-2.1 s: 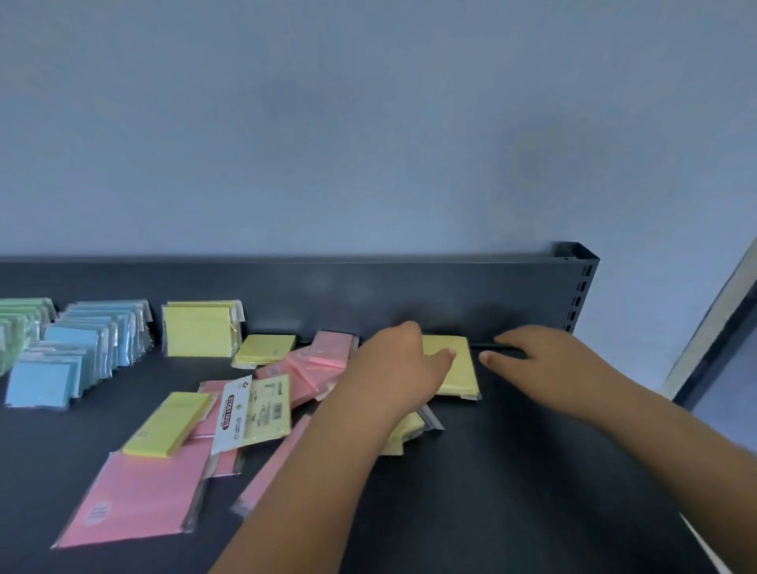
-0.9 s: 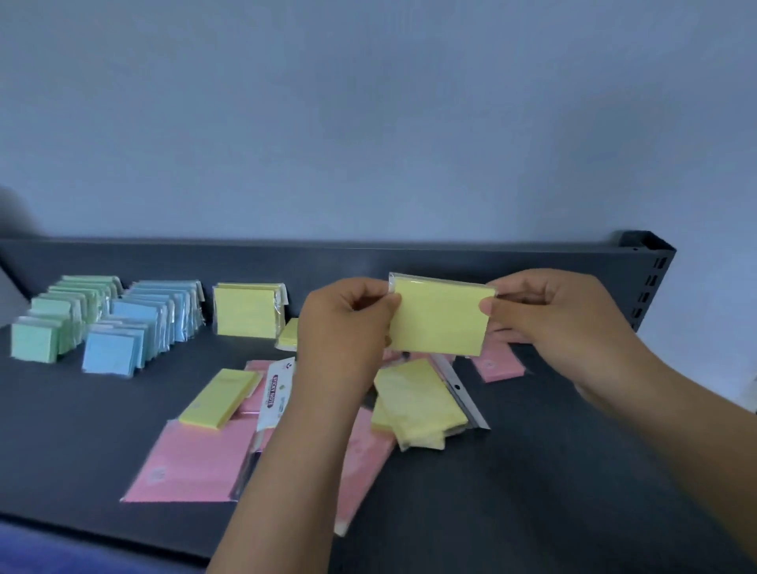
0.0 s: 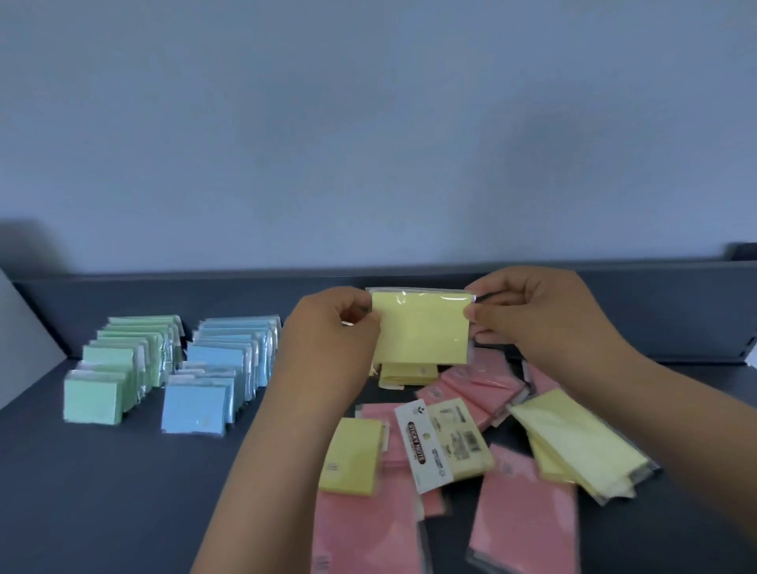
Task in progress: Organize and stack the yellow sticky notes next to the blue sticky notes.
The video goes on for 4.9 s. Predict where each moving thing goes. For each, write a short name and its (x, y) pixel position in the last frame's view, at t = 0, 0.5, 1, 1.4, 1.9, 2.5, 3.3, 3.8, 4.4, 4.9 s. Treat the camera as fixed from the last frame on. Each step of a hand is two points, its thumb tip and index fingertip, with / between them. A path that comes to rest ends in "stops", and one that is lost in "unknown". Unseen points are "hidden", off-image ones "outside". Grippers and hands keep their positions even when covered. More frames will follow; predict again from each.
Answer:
large yellow sticky note pack: (420, 327) (327, 357) (329, 350) stops
large yellow sticky note pack: (580, 438) (580, 438) (580, 438) (580, 438) (580, 438) (580, 438) (580, 438) (699, 433) (745, 412) (720, 395)
left hand: (373, 311)/(386, 307) (311, 354)/(309, 347) (309, 353)/(306, 333) (322, 325)/(318, 291) (360, 342)/(346, 295) (526, 421)/(472, 372) (654, 410)/(585, 403) outside (751, 409)/(719, 376) (674, 399)/(672, 351)
right hand: (471, 310)/(468, 295) (369, 344)/(364, 335) (369, 343)/(367, 329) (358, 319)/(391, 298) (406, 353)/(458, 302) (593, 408)/(607, 340) outside/(720, 385) outside outside outside

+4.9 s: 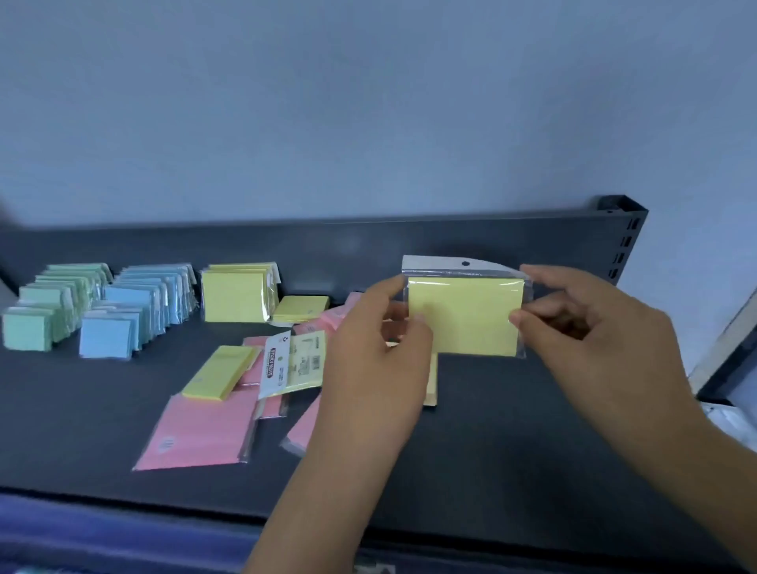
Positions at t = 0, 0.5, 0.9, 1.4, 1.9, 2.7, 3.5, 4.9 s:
large yellow sticky note pack: (465, 312) (376, 288) (250, 284) (218, 302) (211, 295) (223, 288) stops
square yellow sticky note pack: (431, 381) (431, 381) (431, 381) (431, 381) (431, 381) (431, 381) (431, 381) (470, 341)
left hand: (419, 314)/(424, 275) (324, 285)/(339, 254) (195, 261)/(205, 245) (167, 263)/(190, 282) (174, 272)/(154, 280) (191, 289)/(213, 267) (328, 298)/(336, 282) (442, 306)/(448, 300)
right hand: (518, 314)/(520, 266) (426, 274)/(428, 271) (301, 263)/(292, 268) (257, 285)/(251, 290) (254, 279)/(252, 276) (258, 273)/(310, 245) (411, 305)/(446, 290) (493, 342)/(460, 326)

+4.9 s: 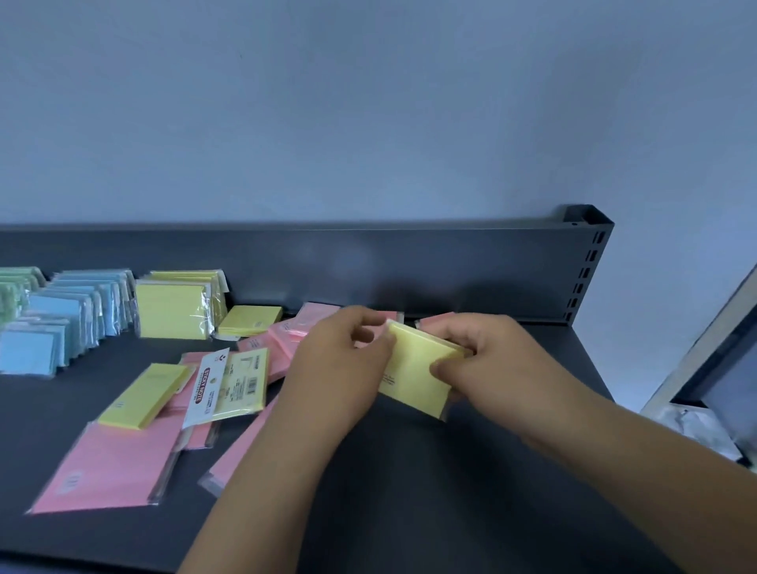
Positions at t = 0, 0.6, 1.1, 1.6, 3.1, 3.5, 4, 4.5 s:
square yellow sticky note pack: (418, 368) (273, 336) (188, 308) (143, 306) (162, 314) stops
square yellow sticky note pack with label: (227, 386) (227, 386) (227, 386) (227, 386) (227, 386) (227, 386) (286, 400) (310, 333)
left hand: (390, 328)/(396, 321) (218, 300)/(220, 303) (117, 280)/(114, 274) outside/(82, 276) (128, 292)/(152, 341) (182, 323)/(198, 353) (275, 348)/(258, 358) (278, 323)/(261, 297)
right hand: (443, 368)/(406, 351) (309, 325)/(285, 315) (203, 294)/(192, 282) (163, 292)/(154, 285) (277, 298)/(267, 307) (269, 333)/(280, 321) (275, 393)/(299, 415) (345, 365)/(317, 349)

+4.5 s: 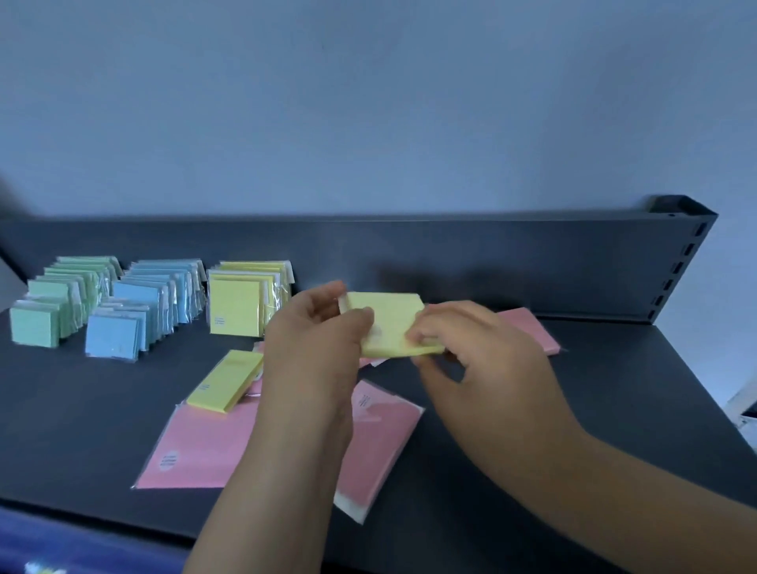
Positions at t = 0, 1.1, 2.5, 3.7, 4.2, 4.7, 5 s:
square yellow sticky note pack with label: (388, 324) (272, 302) (225, 303) stops
small yellow sticky note pack: (314, 311) (314, 311) (314, 311) hidden hidden (333, 310) (335, 272)
left hand: (367, 312)/(349, 286) (220, 278)/(215, 268) (236, 294)/(235, 303) (332, 280)/(320, 285) (305, 264)/(313, 273) (312, 294)/(306, 294) (311, 278)/(310, 275)
right hand: (436, 357)/(411, 339) (286, 289)/(278, 275) (302, 282)/(306, 320) (343, 299)/(345, 309) (344, 307)/(343, 308) (323, 318)/(323, 284) (341, 284)/(339, 251)

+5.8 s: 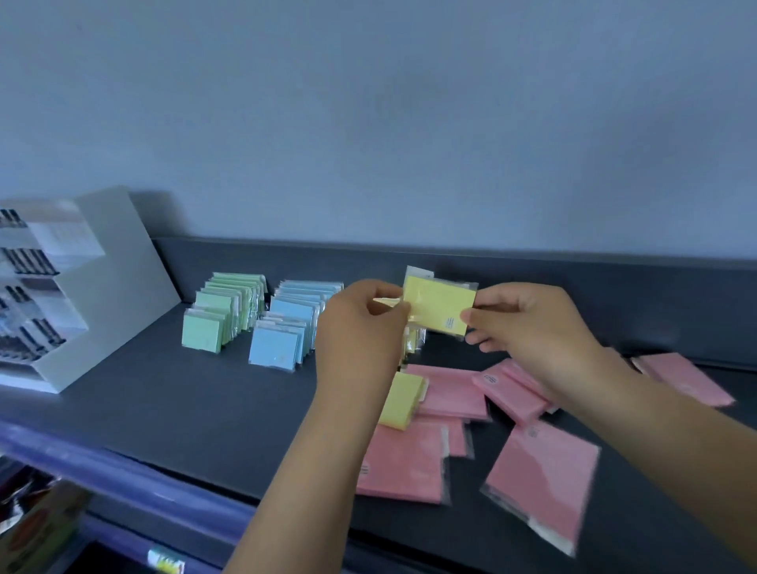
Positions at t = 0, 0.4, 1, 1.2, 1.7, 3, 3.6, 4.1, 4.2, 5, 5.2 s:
small yellow sticky note pack: (439, 305) (401, 314) (358, 344) (356, 344) (358, 337) (372, 334) (372, 334) (372, 334) (372, 334) hidden hidden
small yellow sticky note pack: (402, 400) (402, 400) (402, 400) (402, 400) (402, 400) (398, 392) (394, 370) (440, 347) (440, 347) (370, 345) (368, 349)
left hand: (402, 302)/(405, 291) (357, 313)/(375, 326) (331, 317)/(336, 354) (332, 311)/(331, 338) (333, 311)/(339, 332) (378, 402)/(376, 376) (370, 350)/(372, 355) (409, 347)/(408, 339) (404, 342)/(408, 344) (310, 359)/(342, 346) (332, 364)/(344, 358)
right hand: (468, 315)/(462, 309) (433, 320)/(421, 311) (377, 356)/(391, 354) (372, 359)/(380, 365) (400, 357)/(385, 364) (423, 375)/(411, 366) (406, 344)/(402, 321) (468, 348)/(470, 333) (470, 345)/(472, 327) (387, 334)/(392, 317) (375, 346)/(390, 325)

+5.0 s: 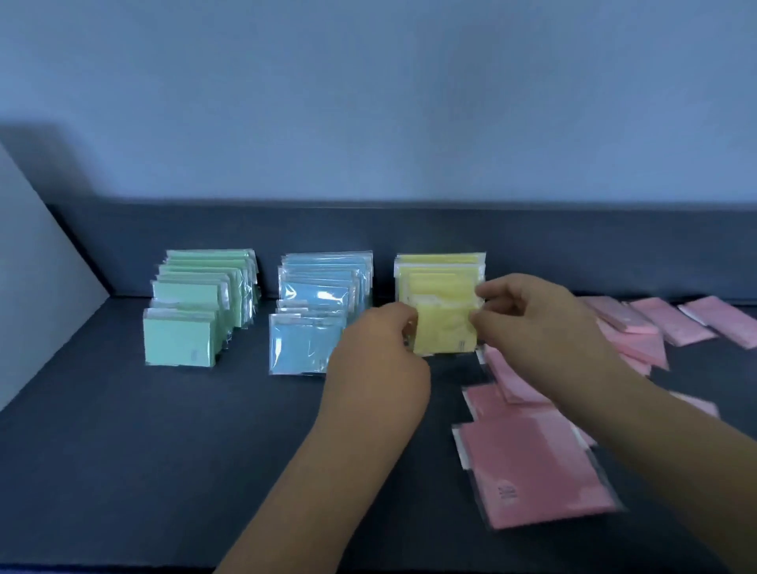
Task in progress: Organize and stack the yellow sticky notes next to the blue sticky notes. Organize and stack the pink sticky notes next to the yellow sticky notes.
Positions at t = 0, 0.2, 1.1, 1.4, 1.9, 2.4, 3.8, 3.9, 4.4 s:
large pink sticky note pack: (694, 405) (694, 405) (694, 405) (694, 405) (733, 459) outside (586, 272) (575, 277) (573, 287)
left hand: (402, 363)/(423, 337) (415, 362)/(425, 351) (507, 342)/(503, 358) (733, 508)/(677, 431) outside/(699, 456) outside/(755, 406) (557, 273)/(554, 279) (553, 277)/(542, 279) (563, 278)/(554, 286)
right hand: (477, 315)/(473, 292) (462, 331)/(467, 302) (568, 320)/(582, 305) (707, 368)/(691, 368) (734, 419)/(725, 412) outside (604, 260)/(609, 254) (598, 264)/(601, 260) (596, 276)/(593, 275)

